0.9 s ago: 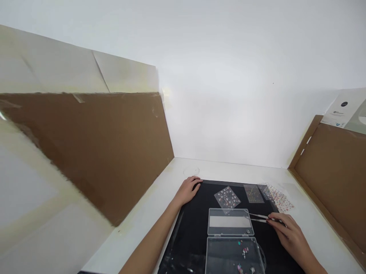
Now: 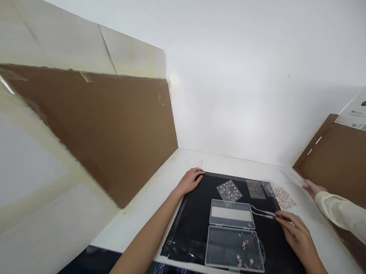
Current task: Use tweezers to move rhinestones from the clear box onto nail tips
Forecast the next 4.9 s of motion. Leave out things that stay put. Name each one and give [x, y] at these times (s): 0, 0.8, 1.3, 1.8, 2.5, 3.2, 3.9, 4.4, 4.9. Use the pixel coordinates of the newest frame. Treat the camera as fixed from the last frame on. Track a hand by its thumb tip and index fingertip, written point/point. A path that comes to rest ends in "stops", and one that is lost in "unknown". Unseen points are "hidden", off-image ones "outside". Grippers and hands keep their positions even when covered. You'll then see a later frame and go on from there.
curved metal tweezers: [269, 215] [271, 214] [273, 211] [272, 201] [256, 179] [258, 188] [259, 190] stops
right hand: [281, 222]/[273, 218] [282, 220]/[275, 218] [281, 219]/[276, 214] [278, 210]/[274, 202] [254, 183]/[256, 178] [254, 185]/[257, 183] [254, 188]/[256, 186] stops

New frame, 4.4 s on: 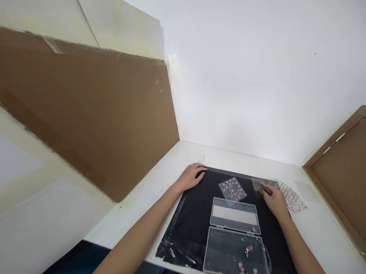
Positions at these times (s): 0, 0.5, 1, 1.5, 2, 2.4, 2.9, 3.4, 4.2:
curved metal tweezers: [265, 189] [263, 191] [264, 192] [262, 192] [262, 194] [257, 199] [256, 205] [258, 195] [257, 207]
round clear plastic dish: [196, 158] [196, 158] [196, 158] [196, 158] [196, 158] [197, 156] [213, 164] [220, 171] [236, 192]
clear hinged rhinestone box: [235, 230] [235, 230] [235, 230] [235, 230] [235, 230] [235, 230] [235, 230] [240, 217] [240, 215]
left hand: [204, 172]/[208, 171] [204, 172]/[208, 171] [194, 164]/[189, 154] [200, 161]/[185, 152] [199, 162]/[185, 150] [200, 161]/[188, 147] [213, 174]/[205, 155] [218, 184]/[212, 160] [230, 209]/[233, 182]
right hand: [259, 187]/[261, 184] [257, 189]/[259, 185] [257, 191]/[259, 187] [256, 192]/[258, 189] [256, 190]/[259, 196] [253, 192]/[252, 196] [250, 204]/[249, 206] [254, 193]/[253, 194] [250, 201]/[243, 184]

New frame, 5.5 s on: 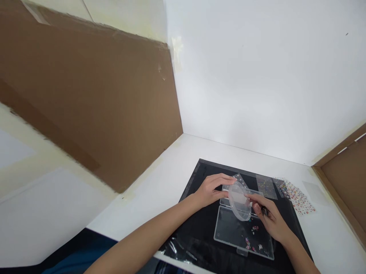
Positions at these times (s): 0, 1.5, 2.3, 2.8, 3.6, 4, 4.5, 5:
curved metal tweezers: [265, 211] [285, 183] [281, 183] [273, 187] [267, 189] [259, 193] [255, 192] [252, 191]
round clear plastic dish: [240, 202] [260, 186] [255, 190] [244, 192] [229, 173] [220, 172] [224, 176] [230, 182]
left hand: [232, 200]/[236, 184] [237, 204]/[240, 196] [234, 184]/[236, 194] [232, 177]/[243, 181] [218, 162]/[228, 165] [209, 162]/[222, 163] [215, 164]/[229, 165] [221, 180]/[233, 170]
right hand: [252, 204]/[243, 197] [272, 183]/[266, 186] [268, 185]/[264, 190] [262, 188]/[256, 193] [256, 195]/[256, 189] [262, 191]/[252, 190] [258, 196]/[253, 191] [260, 195]/[252, 191]

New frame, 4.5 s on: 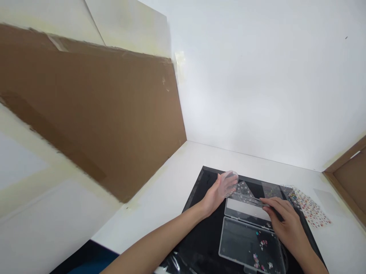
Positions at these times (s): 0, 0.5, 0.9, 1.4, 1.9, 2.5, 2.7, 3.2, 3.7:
curved metal tweezers: [261, 202] [259, 201] [256, 202] [255, 204] [256, 202] [254, 205] [252, 207] [252, 210] [260, 221]
round clear plastic dish: [228, 184] [235, 191] [236, 190] [234, 189] [233, 188] [232, 188] [231, 188] [231, 191] [222, 181]
left hand: [218, 172]/[233, 172] [225, 189]/[237, 177] [231, 198]/[238, 177] [230, 196]/[235, 175] [226, 192]/[234, 174] [226, 197]/[231, 172] [227, 203]/[230, 172] [232, 227]/[227, 173] [224, 204]/[219, 166]
right hand: [265, 206]/[259, 200] [267, 205]/[258, 201] [263, 206]/[256, 204] [263, 207]/[256, 206] [264, 205]/[256, 204] [261, 208]/[254, 207] [259, 209]/[253, 209] [257, 211]/[253, 213] [263, 224]/[255, 221]

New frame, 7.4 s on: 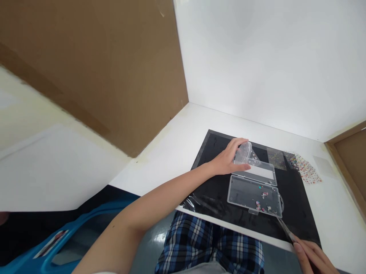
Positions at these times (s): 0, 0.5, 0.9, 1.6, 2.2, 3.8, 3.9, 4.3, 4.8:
curved metal tweezers: hidden hidden hidden [269, 168] [257, 172] [252, 179] stops
round clear plastic dish: [243, 155] [243, 155] [242, 156] [241, 159] [239, 159] hidden hidden [234, 160] [232, 158]
left hand: [251, 170]/[250, 140] [251, 169]/[251, 141] [233, 145]/[250, 145] [236, 196]/[243, 143] [242, 183]/[241, 158] unknown

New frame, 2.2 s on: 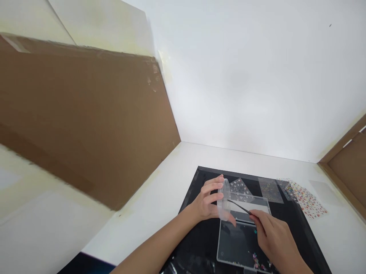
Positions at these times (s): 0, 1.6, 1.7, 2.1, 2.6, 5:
curved metal tweezers: [246, 211] [244, 221] [244, 221] [243, 224] [242, 222] [240, 223]
round clear plastic dish: [224, 199] hidden hidden [219, 201] [216, 199] [214, 199]
right hand: [254, 216]/[249, 215] [249, 222]/[247, 232] [248, 222]/[247, 235] [244, 226]/[250, 246] [245, 224]/[246, 241] [243, 226]/[244, 241]

